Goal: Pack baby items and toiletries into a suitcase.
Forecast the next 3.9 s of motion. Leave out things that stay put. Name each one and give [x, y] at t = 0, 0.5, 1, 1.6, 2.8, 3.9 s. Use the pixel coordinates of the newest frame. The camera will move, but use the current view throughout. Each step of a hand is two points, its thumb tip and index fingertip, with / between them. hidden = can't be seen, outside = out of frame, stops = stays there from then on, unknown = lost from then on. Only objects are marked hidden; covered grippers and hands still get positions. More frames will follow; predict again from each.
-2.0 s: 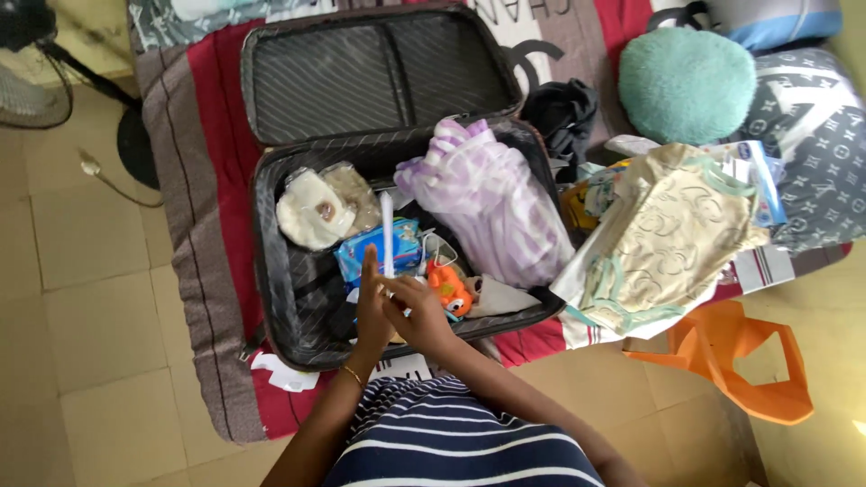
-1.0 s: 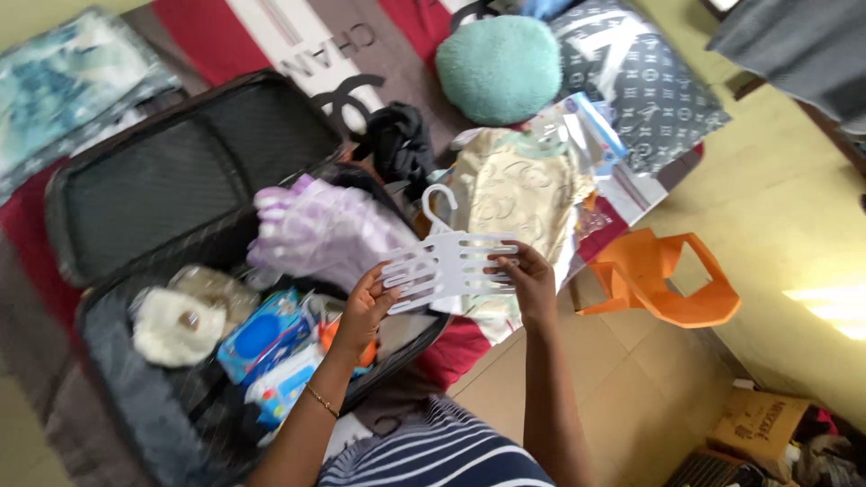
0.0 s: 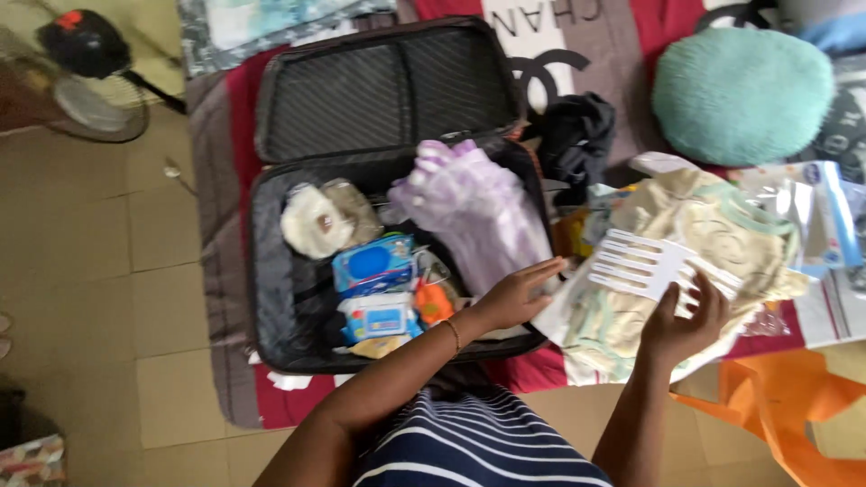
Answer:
bunch of white baby hangers: [663, 271] [605, 287] stops
cream bear beanie: [315, 222] [315, 222] [315, 222] [305, 229] [275, 367] [314, 365]
clear plastic bag: [315, 219] [315, 219] [315, 219] [307, 229] [276, 382] [317, 368]
left hand: [547, 303]/[561, 262] [380, 324]/[381, 305] [358, 278]/[351, 259] [318, 242]/[318, 241] [336, 310]/[363, 290] [351, 326]/[370, 298]
right hand: [675, 289]/[700, 274] [430, 317]/[427, 301] [344, 307]/[342, 288] [356, 316]/[355, 298] [362, 385]/[361, 378] [420, 351]/[446, 324]

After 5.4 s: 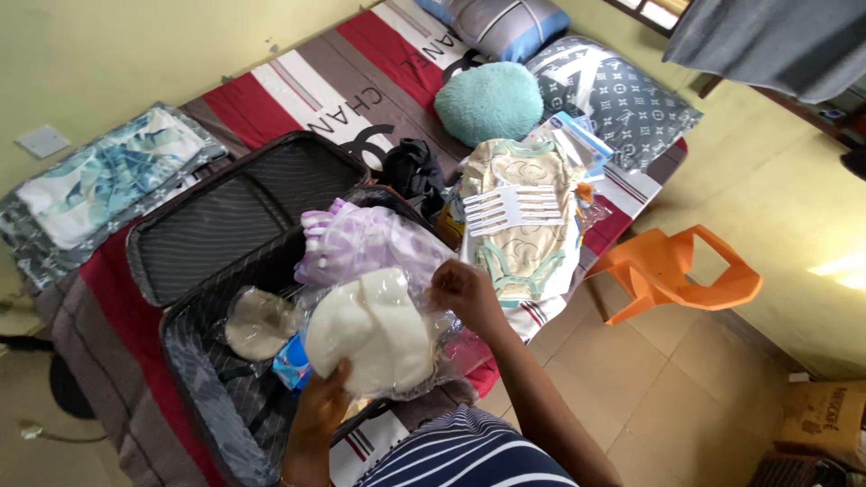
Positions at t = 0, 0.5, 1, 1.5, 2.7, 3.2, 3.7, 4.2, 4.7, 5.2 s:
cream bear beanie: [371, 333] [383, 334] [394, 330] [428, 316] [424, 321] [459, 302] [520, 195] [518, 183] [521, 179] [535, 185]
clear plastic bag: [382, 333] [394, 334] [407, 329] [414, 322] [427, 272] [473, 362] [514, 240] [511, 219] [526, 214] [526, 214]
left hand: [353, 374]/[352, 346] [368, 380]/[366, 361] [367, 349]/[377, 331] [343, 330]/[370, 326] [382, 319]/[398, 310] [401, 300]/[416, 286] [491, 217]/[473, 194] [496, 189]/[491, 170] [516, 204]/[512, 181] [480, 255]/[454, 218]
right hand: [433, 289]/[433, 282] [454, 286]/[451, 277] [456, 329]/[443, 295] [468, 305]/[462, 293] [508, 275]/[515, 232] [488, 298]/[491, 277] [549, 211]/[566, 181] [547, 199]/[550, 183] [522, 209]/[522, 186] [488, 225]/[486, 203]

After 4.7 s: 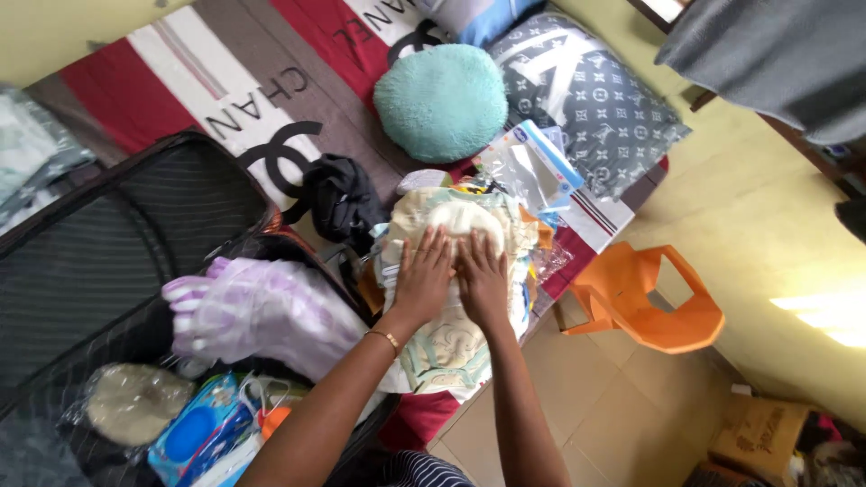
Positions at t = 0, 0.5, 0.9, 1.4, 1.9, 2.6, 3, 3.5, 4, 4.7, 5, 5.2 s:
cream bear beanie: [460, 233] [442, 278] stops
beige bear beanie: [137, 403] [137, 403] [137, 403] [120, 418] [168, 387] outside outside outside [222, 439] outside outside outside
clear plastic bag: [134, 402] [134, 402] [134, 402] [117, 418] [165, 387] outside outside outside [233, 455] outside outside outside
left hand: [452, 269]/[448, 237] [396, 364]/[362, 317] [285, 463]/[225, 440] outside/[132, 486] outside outside/[156, 477] outside/[134, 483] outside outside outside outside outside
right hand: [460, 270]/[462, 240] [407, 322]/[404, 296] [254, 452]/[234, 436] [187, 411]/[177, 400] [194, 380]/[186, 345] outside/[120, 473] outside outside [320, 395]/[313, 358] outside/[255, 418] [242, 455]/[255, 415] [257, 441]/[271, 400]

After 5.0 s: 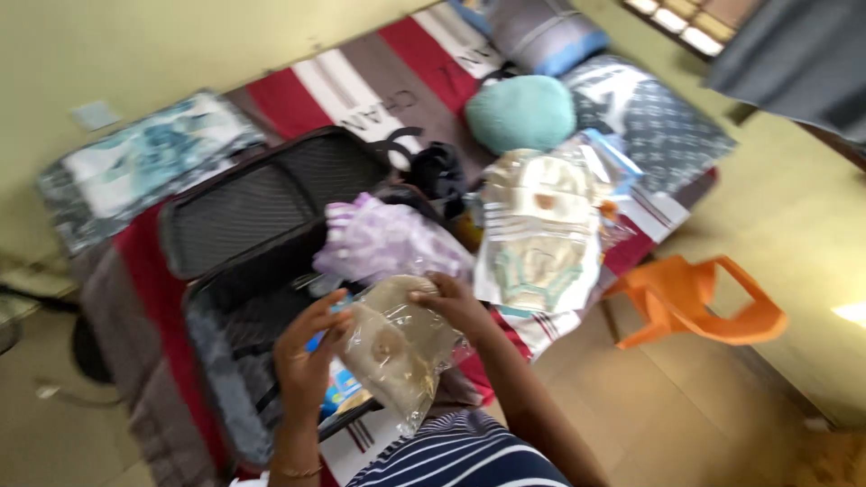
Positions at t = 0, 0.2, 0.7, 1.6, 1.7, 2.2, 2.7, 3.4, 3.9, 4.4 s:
beige bear beanie: [392, 338] [411, 338] [440, 290] [465, 300] [458, 301] [447, 307] [441, 310] [336, 303] [316, 322] [390, 297]
clear plastic bag: [395, 352] [413, 348] [440, 293] [462, 310] [458, 310] [454, 312] [447, 312] [468, 296] [473, 332] [554, 226]
left hand: [351, 325]/[350, 309] [361, 348]/[363, 342] [335, 327]/[321, 295] [355, 347]/[356, 366] [347, 337]/[351, 347] [399, 322]/[399, 306] [393, 319]/[391, 291] [290, 324]/[314, 296] [277, 346]/[298, 313] [349, 314]/[362, 293]
right hand: [413, 296]/[413, 284] [425, 287]/[425, 275] [466, 262]/[468, 252] [502, 255]/[496, 252] [498, 254]/[491, 252] [473, 264]/[464, 263] [489, 252]/[469, 256] [549, 247]/[528, 252] [545, 247]/[528, 256] [589, 171]/[581, 176]

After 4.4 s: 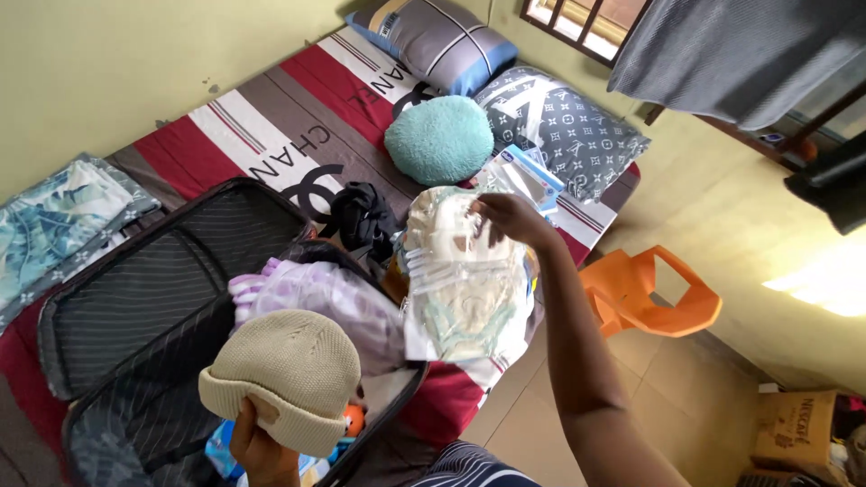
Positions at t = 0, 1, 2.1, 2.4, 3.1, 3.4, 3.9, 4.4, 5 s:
beige bear beanie: [284, 376] [453, 209] [495, 205] stops
clear plastic bag: [457, 260] [437, 252] [488, 228] stops
blue baby wipes pack: [225, 444] [225, 444] [225, 444] [225, 444] [225, 444] [139, 420] [168, 404] [104, 414] outside
left hand: [239, 404]/[256, 372] [442, 227]/[453, 224] [441, 331]/[439, 310] [396, 423]/[393, 400] outside/[289, 479] [274, 467]/[280, 445] [266, 454]/[272, 438] [249, 457]/[261, 443] [206, 478]/[204, 439]
right hand: [476, 205]/[472, 208] [451, 225]/[446, 206] [452, 253]/[445, 234] [363, 367]/[353, 351] [264, 408]/[251, 397] [280, 402]/[248, 384] [288, 402]/[249, 388] [253, 403]/[247, 356] [243, 432]/[243, 387]

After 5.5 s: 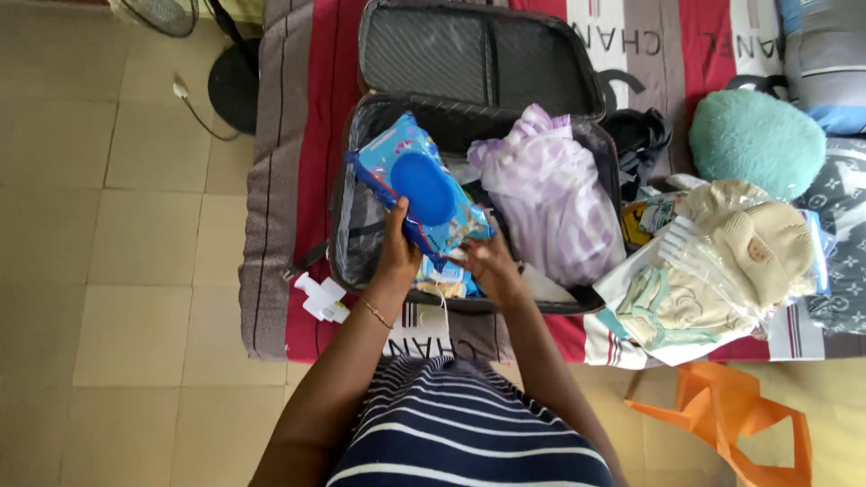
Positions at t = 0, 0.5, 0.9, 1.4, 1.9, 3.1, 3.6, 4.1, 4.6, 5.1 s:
blue baby wipes pack: [421, 188] [415, 231] [338, 283] [269, 290] [299, 296] [277, 300] stops
thin white tube with round piece: [442, 300] [442, 300] [442, 300] [442, 300] [442, 300] [420, 276] [433, 286] [480, 249] [416, 265] [310, 272]
left hand: [402, 202]/[408, 188] [421, 259]/[406, 224] [337, 292]/[330, 272] [275, 288]/[244, 279] [310, 296]/[264, 303] [355, 262]/[333, 244] [420, 281]/[410, 244] [348, 270]/[357, 270] [418, 274]/[428, 252] [348, 260]/[358, 268]
right hand: [474, 252]/[468, 218] [424, 272]/[449, 220] [361, 299]/[366, 256] [313, 299]/[320, 268] [310, 304]/[315, 275] [416, 282]/[426, 266] [451, 263]/[445, 259] [510, 240]/[503, 231] [459, 262]/[457, 254] [389, 284]/[384, 275]

